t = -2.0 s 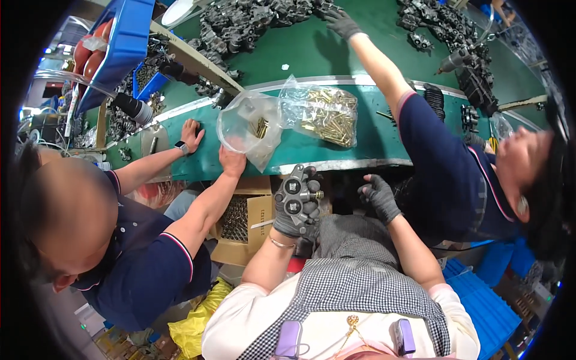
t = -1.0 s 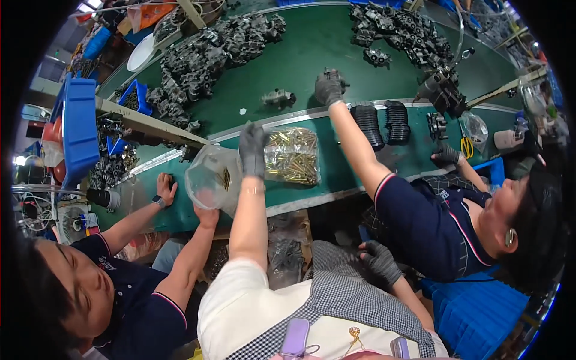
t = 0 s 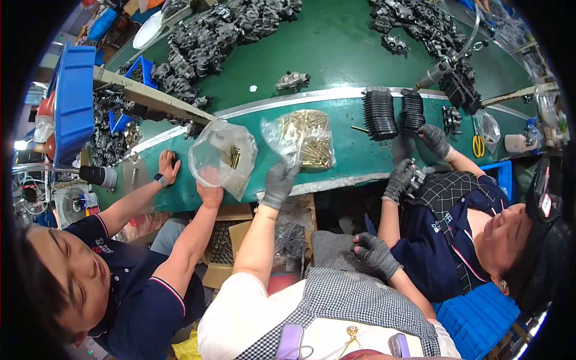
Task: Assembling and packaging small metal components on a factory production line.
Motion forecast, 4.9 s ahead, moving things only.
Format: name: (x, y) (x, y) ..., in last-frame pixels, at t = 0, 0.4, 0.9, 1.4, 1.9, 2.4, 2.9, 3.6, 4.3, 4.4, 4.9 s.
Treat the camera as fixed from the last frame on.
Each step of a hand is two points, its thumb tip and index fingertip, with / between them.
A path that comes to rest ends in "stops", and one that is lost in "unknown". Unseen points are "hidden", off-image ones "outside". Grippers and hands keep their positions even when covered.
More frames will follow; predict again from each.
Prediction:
clear bag full of brass pins: (301, 139) (296, 153) (293, 155) stops
brass pin: hidden hidden hidden (252, 186) (254, 206) (251, 256) (259, 221) (281, 244) (279, 252) (279, 250) (275, 239)
brass pin: hidden hidden hidden hidden hidden hidden (267, 218) (287, 245) (285, 253) (283, 252) (277, 242)
left hand: (295, 169)/(289, 168) (272, 183)/(273, 180) (279, 175)/(277, 167) (259, 186)/(256, 180) (243, 203)/(253, 202) (248, 252)/(257, 249) (253, 219)/(259, 213) (277, 240)/(279, 229) (275, 249)/(277, 237) (274, 247)/(277, 235) (271, 235)/(275, 229)
right hand: (356, 249)/(353, 241) (359, 248)/(355, 241) (356, 248)/(353, 239) (345, 245)/(343, 237) (300, 208)/(301, 203) (220, 158)/(219, 153) (265, 222)/(268, 218) (284, 243)/(289, 241) (282, 251)/(289, 248) (280, 251)/(288, 248) (275, 240)/(281, 239)

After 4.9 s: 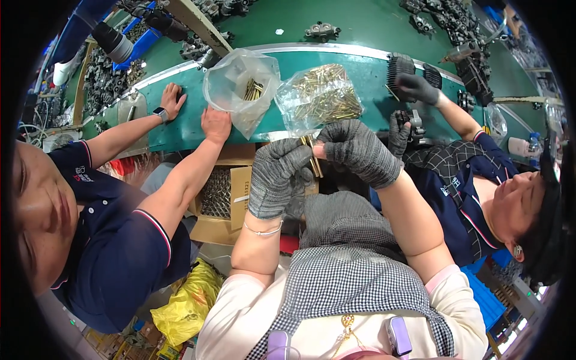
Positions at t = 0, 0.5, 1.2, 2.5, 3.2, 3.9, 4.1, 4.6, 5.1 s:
brass pin: (311, 157) (307, 156) (305, 153) (274, 134) (291, 144) (297, 153) (296, 153) (283, 138) (295, 150)
brass pin: (316, 157) (312, 155) (310, 152) (307, 118) (299, 142) (304, 151) stops
left hand: (308, 150)/(311, 146) (305, 149)/(308, 144) (303, 145)/(306, 140) (270, 126)/(276, 124) (286, 138)/(288, 139) (293, 149)/(294, 146) (293, 148)/(294, 145) (274, 134)/(280, 132) (292, 142)/(290, 144)
right hand: (317, 151)/(319, 155) (311, 149)/(317, 152) (309, 145)/(315, 148) (310, 111)/(305, 120) (298, 138)/(302, 142) (300, 146)/(307, 150) (299, 145)/(307, 149) stops

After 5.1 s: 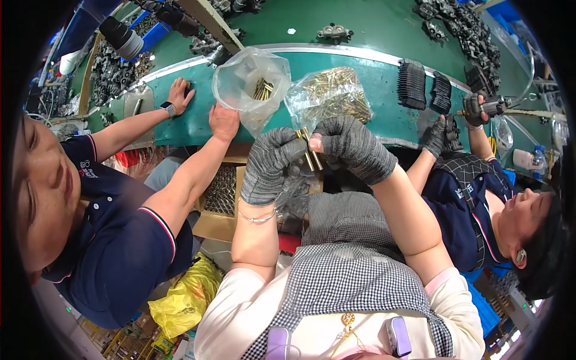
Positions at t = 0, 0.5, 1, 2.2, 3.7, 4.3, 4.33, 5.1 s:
brass pin: (306, 151) (308, 151) (306, 152) (302, 155) (309, 159) (306, 149) (304, 146) (291, 151)
left hand: (303, 143)/(301, 145) (305, 143)/(304, 143) (304, 145)/(302, 145) (298, 146)/(296, 151) (314, 166)/(308, 162) (303, 144)/(302, 145) (299, 142)/(299, 143) (288, 145)/(289, 146)
right hand: (312, 142)/(319, 149) (313, 141)/(320, 147) (312, 145)/(318, 149) (302, 150)/(309, 153) (321, 166)/(326, 160) (311, 138)/(315, 142) (310, 134)/(314, 138) (313, 148)/(311, 146)

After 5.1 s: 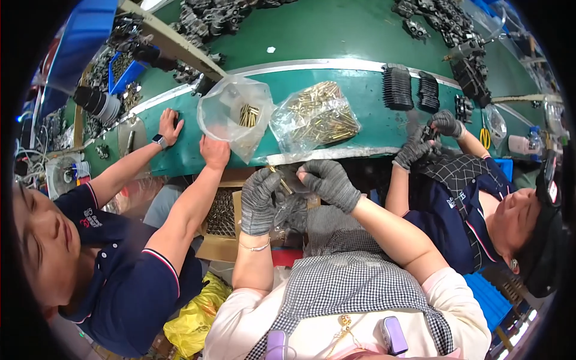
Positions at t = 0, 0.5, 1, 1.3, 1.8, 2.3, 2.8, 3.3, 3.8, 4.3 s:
brake caliper with mounting bracket: (416, 30) (416, 30) (416, 30) (416, 30) (416, 30) (416, 30) (416, 30) (416, 30) (409, 28) (347, 30)
brass pin: (281, 179) (311, 170) (315, 158) (361, 128) hidden hidden hidden hidden hidden hidden
left hand: (277, 174)/(278, 174) (309, 168)/(310, 173) (313, 164)/(316, 168) (302, 167)/(305, 163) (308, 174)/(310, 170) (330, 178)/(332, 174) (327, 183)/(329, 178) (291, 121)/(281, 102) (301, 126)/(286, 106) (301, 120)/(290, 101)
right hand: (302, 173)/(301, 170) (317, 182)/(311, 150) (320, 171)/(315, 149) (356, 129)/(355, 128) (367, 138)/(367, 136) (319, 196)/(318, 190) (314, 198)/(314, 192) (379, 47)/(382, 45) (401, 32)/(412, 26) (374, 44)/(341, 35)

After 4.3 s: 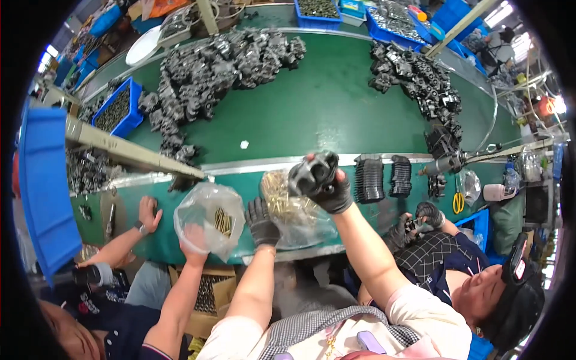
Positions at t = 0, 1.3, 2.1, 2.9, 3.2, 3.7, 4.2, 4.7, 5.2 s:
brake caliper with mounting bracket: (313, 174) (249, 230) (277, 233) (271, 233) (279, 242) (293, 238) (288, 235) (282, 230) (338, 154)
left hand: (273, 217)/(262, 199) (242, 244)/(225, 233) (198, 262)/(182, 255) unknown
right hand: (343, 172)/(310, 156) (249, 245)/(255, 211) (298, 236)/(267, 208) (282, 233)/(270, 228) (287, 239)/(261, 228) (305, 232)/(286, 226) (301, 230)/(282, 225) (301, 228)/(284, 224) (357, 142)/(347, 143)

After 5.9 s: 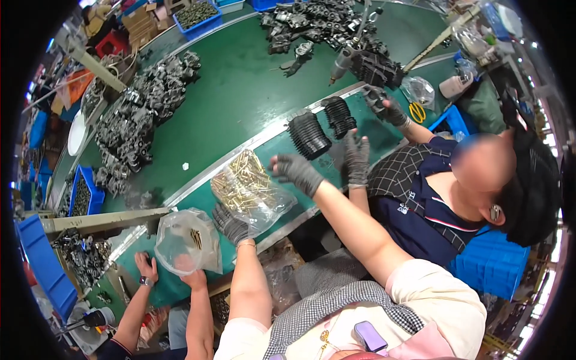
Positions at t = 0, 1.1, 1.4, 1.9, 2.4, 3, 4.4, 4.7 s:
dark metal brake caliper: (376, 97) (353, 115) (347, 124) (238, 285) (230, 302) (234, 312) (258, 293) (265, 285)
left hand: (240, 211)/(222, 202) (235, 214)/(220, 203) (242, 209)/(228, 201) (220, 280)/(223, 252) (209, 296)/(210, 271) (213, 302)/(216, 276) (237, 284)/(240, 261) (276, 259)/(268, 245)
right hand: (273, 161)/(271, 159) (358, 124)/(364, 105) (348, 135)/(358, 113) (279, 294)/(256, 285) (283, 306)/(264, 307) (290, 308)/(272, 308) (282, 281)/(278, 269) (288, 287)/(276, 255)

